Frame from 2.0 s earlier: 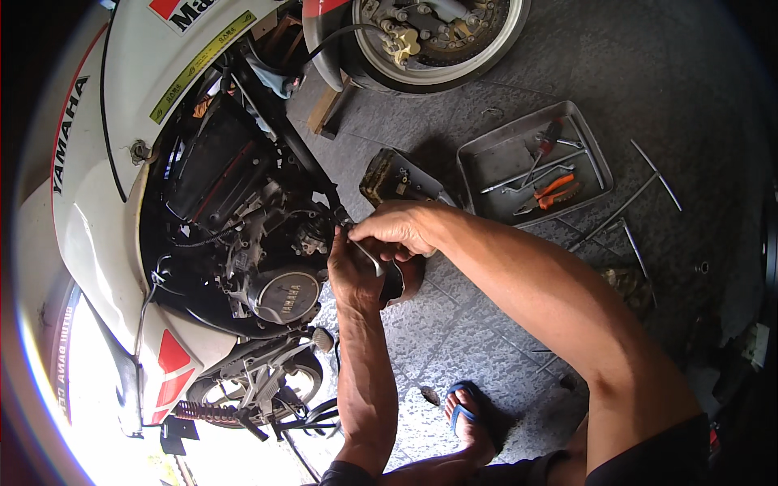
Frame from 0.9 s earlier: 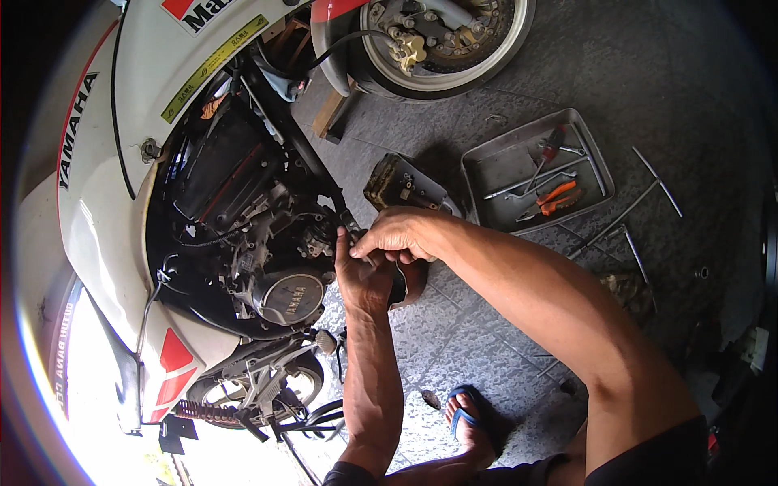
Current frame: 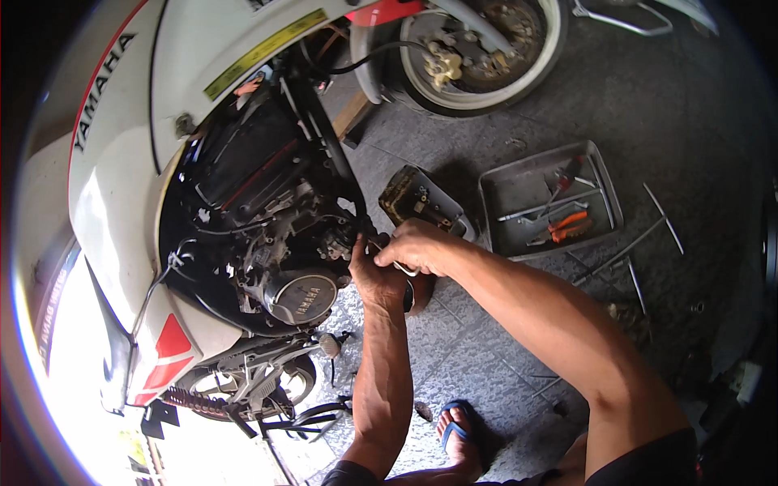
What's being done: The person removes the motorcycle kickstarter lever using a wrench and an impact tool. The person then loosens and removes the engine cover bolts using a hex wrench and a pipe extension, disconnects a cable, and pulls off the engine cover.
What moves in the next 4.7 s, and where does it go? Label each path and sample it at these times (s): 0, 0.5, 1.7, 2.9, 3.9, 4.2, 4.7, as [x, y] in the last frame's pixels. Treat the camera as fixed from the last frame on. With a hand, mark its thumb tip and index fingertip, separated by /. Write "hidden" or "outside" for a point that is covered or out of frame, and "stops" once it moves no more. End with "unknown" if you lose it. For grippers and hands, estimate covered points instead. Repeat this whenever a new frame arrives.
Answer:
L-shaped steel hex wrench: [391, 260] [406, 247] [372, 223] [367, 217] [379, 216] [378, 207] [388, 212]
left hand: [362, 234]/[374, 233] [374, 227]/[384, 220] [386, 221]/[390, 220] [434, 215]/[447, 217] [369, 212]/[381, 212] [376, 209]/[386, 214] [371, 208]/[388, 209]
right hand: [379, 260]/[393, 261] [405, 254]/[417, 260] [360, 220]/[371, 230] [357, 215]/[372, 213] [365, 206]/[378, 212] [366, 206]/[383, 203] [362, 199]/[379, 204]

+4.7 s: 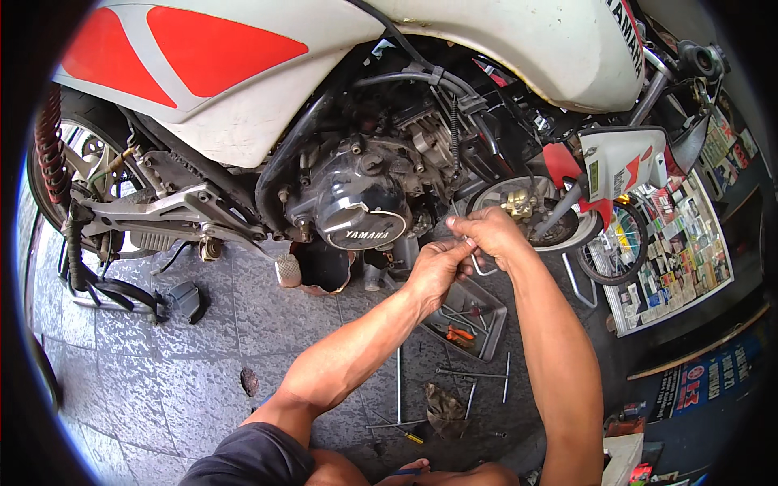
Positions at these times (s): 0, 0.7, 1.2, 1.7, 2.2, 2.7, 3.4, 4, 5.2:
L-shaped steel hex wrench: [470, 249] [471, 247] [468, 246] [444, 286] [432, 252] [440, 223] [442, 222] [448, 220] [431, 213]
left hand: [474, 240]/[478, 251] [473, 238]/[480, 250] [467, 236]/[474, 247] [444, 281]/[454, 294] [431, 252]/[442, 267] [439, 217]/[451, 229] [442, 204]/[460, 218] [444, 206]/[461, 213] [438, 216]/[453, 230]
right hand: [459, 220]/[460, 234] [457, 213]/[459, 226] [457, 198]/[457, 214] [456, 248]/[458, 259] [437, 266]/[431, 274] [461, 262]/[451, 273] [462, 256]/[453, 250] [453, 229]/[454, 247] [455, 201]/[459, 214]

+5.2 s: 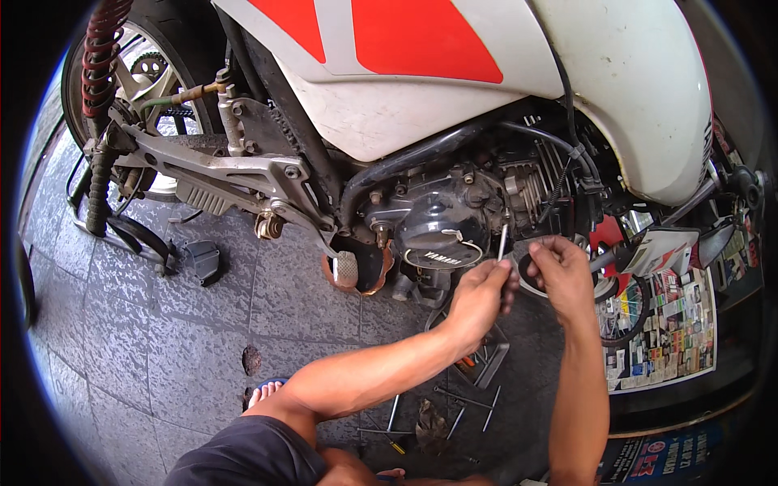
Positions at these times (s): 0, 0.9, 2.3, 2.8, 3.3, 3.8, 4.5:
L-shaped steel hex wrench: [501, 253] [459, 246] [477, 248] [486, 252] [488, 255] [474, 264] [409, 245]
left hand: [507, 258]/[515, 273] [461, 211]/[479, 231] [477, 206]/[487, 233] [477, 202]/[483, 225] [483, 192]/[454, 195] [478, 187]/[451, 198] [409, 218]/[407, 245]
right hand: [525, 248]/[521, 259] [443, 330]/[442, 337] [482, 257]/[469, 274] [489, 253]/[475, 267] [481, 252]/[475, 264] [479, 261]/[474, 266] [413, 247]/[400, 257]

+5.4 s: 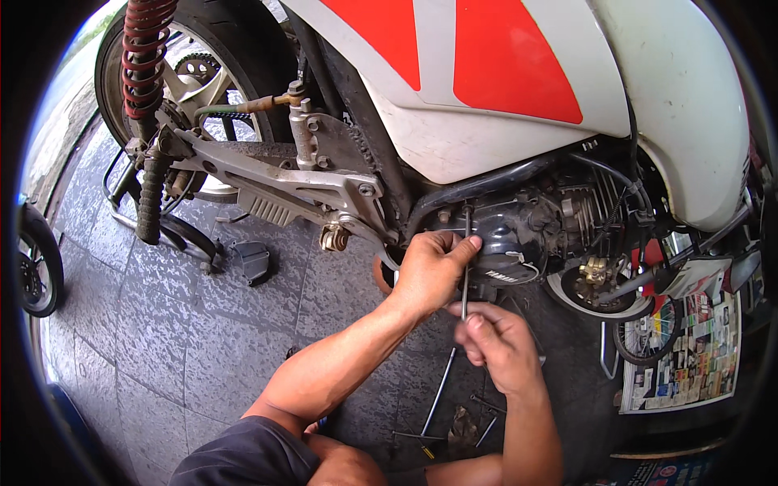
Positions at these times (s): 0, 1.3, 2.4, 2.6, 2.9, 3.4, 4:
left hand: [479, 239]/[470, 266] [472, 232]/[468, 259] [470, 233]/[469, 257] [472, 233]/[465, 253] [466, 230]/[465, 252] [468, 230]/[465, 251] [465, 227]/[465, 246]
right hand: [462, 322]/[460, 308] [448, 310]/[459, 319] [464, 295]/[444, 298] [465, 293]/[446, 296] [461, 293]/[444, 298] [462, 288]/[445, 295] [471, 281]/[453, 292]

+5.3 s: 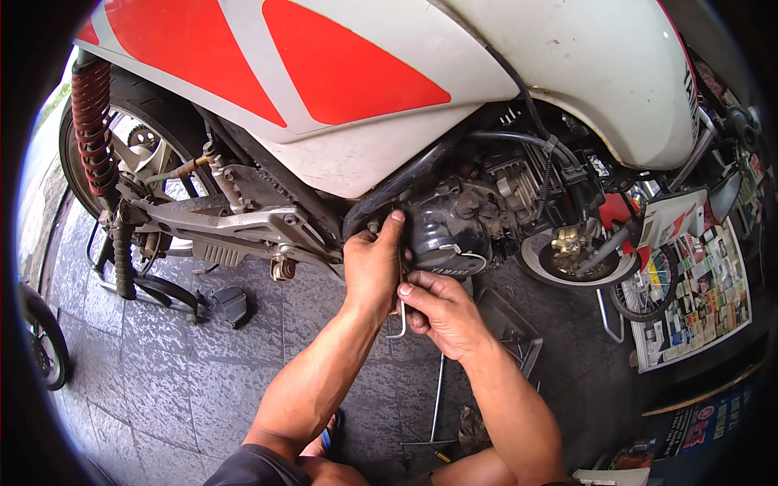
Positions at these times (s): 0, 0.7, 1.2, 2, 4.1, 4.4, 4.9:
L-shaped steel hex wrench: [401, 286] [386, 339] [380, 276] [377, 301] [375, 298] [376, 304] [320, 329]
left hand: [397, 213]/[400, 238] [356, 281]/[371, 290] [372, 271]/[379, 281] [373, 258]/[377, 273] [371, 262]/[381, 279] [376, 263]/[377, 279] [324, 270]/[338, 284]
right hand: [403, 287]/[400, 295] [396, 368]/[395, 370] [385, 296]/[381, 307] [373, 331]/[357, 340] [376, 308]/[367, 312] [376, 315]/[370, 314] [382, 270]/[380, 264]

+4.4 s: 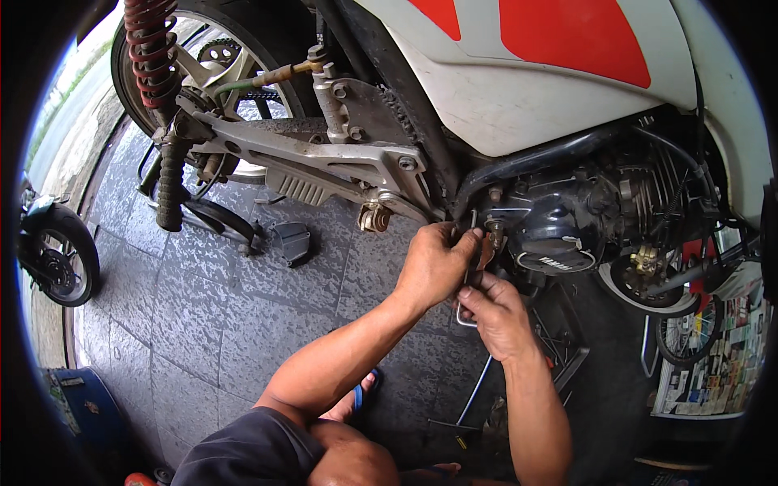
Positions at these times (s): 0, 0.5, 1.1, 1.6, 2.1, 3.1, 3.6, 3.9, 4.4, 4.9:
L-shaped steel hex wrench: [466, 277] [399, 293] [402, 317] [491, 326] [536, 303] [516, 282] [510, 288] [505, 287] [512, 285] [497, 290]
left hand: [478, 232]/[472, 249] [421, 227]/[431, 245] [405, 262]/[411, 278] [504, 274]/[505, 283] [529, 265]/[527, 269] [513, 244]/[516, 257] [511, 242]/[519, 255] [508, 244]/[516, 259] [510, 242]/[520, 256] [492, 242]/[504, 253]
right hand: [463, 289]/[456, 286] [481, 241]/[479, 233] [491, 265]/[485, 272] [509, 301]/[493, 309] [536, 316]/[524, 320] [523, 276]/[508, 275] [516, 282]/[502, 288] [508, 280]/[496, 289] [516, 283]/[499, 286] [498, 280]/[485, 290]

